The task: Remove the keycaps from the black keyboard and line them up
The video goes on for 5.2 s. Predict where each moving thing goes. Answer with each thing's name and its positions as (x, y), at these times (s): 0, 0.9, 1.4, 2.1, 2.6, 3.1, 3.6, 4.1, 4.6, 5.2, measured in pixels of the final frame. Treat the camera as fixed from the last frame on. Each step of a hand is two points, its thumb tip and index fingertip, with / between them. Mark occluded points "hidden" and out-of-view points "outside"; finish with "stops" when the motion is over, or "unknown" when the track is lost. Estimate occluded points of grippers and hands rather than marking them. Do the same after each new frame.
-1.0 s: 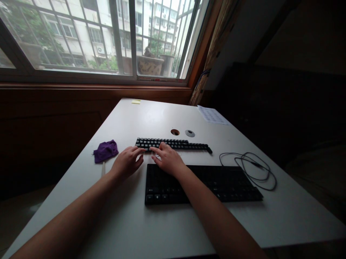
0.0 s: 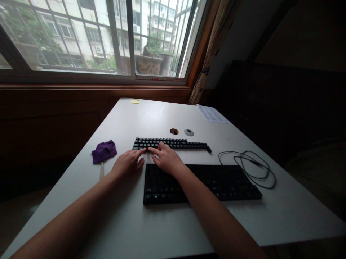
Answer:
wire keycap puller: (157, 158) (158, 157) (160, 156) (160, 156) (159, 156) (158, 156) (157, 157) (159, 156) (160, 156) (172, 148)
right hand: (153, 157)/(149, 148) (154, 155)/(151, 146) (156, 155)/(153, 149) (156, 155)/(153, 149) (156, 154)/(153, 147) (156, 155)/(152, 147) (155, 156)/(150, 148) (157, 154)/(153, 147) (157, 155)/(153, 149) (165, 143)/(162, 149)

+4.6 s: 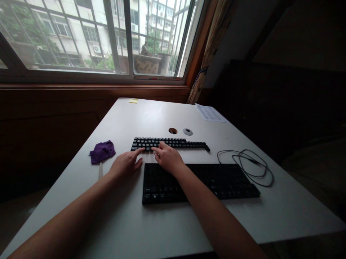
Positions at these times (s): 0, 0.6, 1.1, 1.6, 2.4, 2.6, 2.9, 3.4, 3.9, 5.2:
wire keycap puller: (158, 155) (171, 147) (178, 164) (183, 173) (181, 170) (178, 170) (174, 167) (174, 165) (180, 161) (175, 180)
black keycap: hidden hidden hidden hidden (174, 179) (170, 175) (159, 171) (157, 170) (153, 163) (157, 168)
left hand: (141, 159)/(143, 149) (142, 159)/(145, 154) (147, 165)/(148, 163) (147, 165)/(148, 164) (149, 166)/(151, 164) (152, 171)/(156, 167) (156, 178)/(159, 169) (156, 173)/(157, 169) (152, 167)/(154, 162) (155, 169)/(154, 169)
right hand: (156, 155)/(152, 149) (163, 143)/(161, 148) (175, 148)/(177, 165) (174, 165)/(185, 178) (179, 157)/(178, 171) (178, 157)/(174, 169) (176, 156)/(170, 166) (177, 154)/(170, 164) (185, 152)/(177, 161) (162, 173)/(157, 167)

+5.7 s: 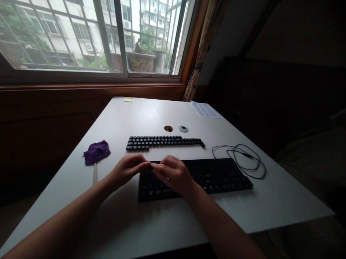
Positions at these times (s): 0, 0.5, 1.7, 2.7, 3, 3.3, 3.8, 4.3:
wire keycap puller: (168, 178) (168, 178) (169, 177) (166, 174) (169, 163) (164, 150) (157, 150) (160, 153)
black keycap: (151, 165) (151, 165) (151, 164) (152, 166) (158, 159) (157, 149) (153, 150) (153, 151)
left hand: (149, 165)/(146, 170) (149, 167)/(147, 169) (149, 165)/(150, 167) (150, 166)/(151, 167) (148, 164)/(145, 170) (145, 168)/(145, 170) (144, 168)/(147, 168) (142, 168)/(147, 167)
right hand: (156, 171)/(151, 167) (156, 171)/(151, 167) (157, 170)/(152, 165) (157, 170)/(152, 166) (163, 162)/(159, 158) (160, 151)/(158, 149) (155, 152)/(153, 150) (156, 153)/(152, 152)

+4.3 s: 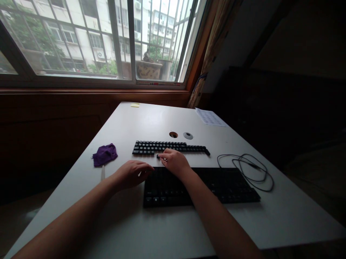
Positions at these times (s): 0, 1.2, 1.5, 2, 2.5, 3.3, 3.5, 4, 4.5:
wire keycap puller: (165, 159) (162, 158) (162, 159) (162, 158) (177, 150) (183, 172) (182, 173) (184, 177) (184, 179)
right hand: (161, 159)/(158, 157) (161, 158)/(156, 153) (161, 158)/(156, 153) (161, 158)/(156, 152) (172, 144)/(167, 153) (175, 160)/(184, 173) (174, 165)/(184, 175) (175, 171)/(185, 179) (173, 175)/(186, 183)

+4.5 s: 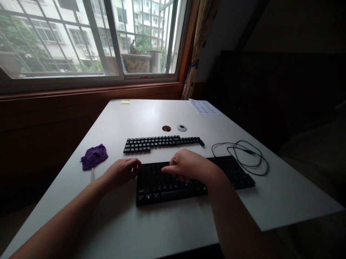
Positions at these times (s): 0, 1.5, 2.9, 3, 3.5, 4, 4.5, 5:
wire keycap puller: (175, 173) (159, 167) (156, 156) (158, 154) (163, 157) (159, 160) (161, 155) (162, 154)
black keycap: hidden (152, 177) (144, 167) (143, 165) (145, 164) (146, 165) (155, 155) (155, 154)
left hand: (138, 168)/(138, 169) (146, 180)/(153, 177) (138, 171)/(142, 168) (138, 169)/(142, 166) (139, 168)/(143, 165) (141, 169)/(145, 165) (137, 163)/(141, 157) (138, 163)/(142, 158)
right hand: (163, 171)/(177, 177) (150, 161)/(157, 171) (155, 147)/(159, 161) (159, 143)/(161, 159) (150, 158)/(151, 161) (148, 168)/(146, 164) (157, 156)/(156, 155) (157, 155)/(156, 153)

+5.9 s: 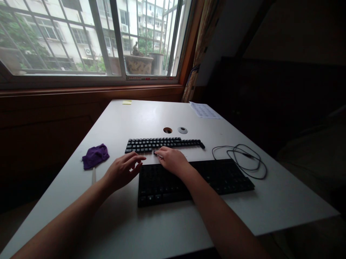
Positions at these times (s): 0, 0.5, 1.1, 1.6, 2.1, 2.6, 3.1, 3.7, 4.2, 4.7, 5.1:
wire keycap puller: (161, 157) (160, 156) (160, 157) (160, 156) (160, 157) (160, 157) (160, 157) (159, 157) (171, 146) (189, 163) (197, 175)
left hand: (140, 164)/(145, 161) (141, 164)/(146, 161) (141, 165)/(146, 162) (141, 165)/(146, 162) (141, 165)/(146, 162) (141, 165)/(146, 162) (141, 165)/(146, 161) (141, 165)/(146, 162) (141, 166)/(145, 167) (142, 170)/(144, 171) (142, 171)/(144, 172)
right hand: (160, 158)/(155, 154) (158, 157)/(154, 151) (158, 157)/(153, 150) (158, 157)/(154, 150) (158, 157)/(154, 149) (158, 157)/(154, 149) (158, 157)/(154, 149) (158, 157)/(153, 149) (165, 142)/(164, 149) (185, 152)/(183, 165) (192, 167)/(190, 176)

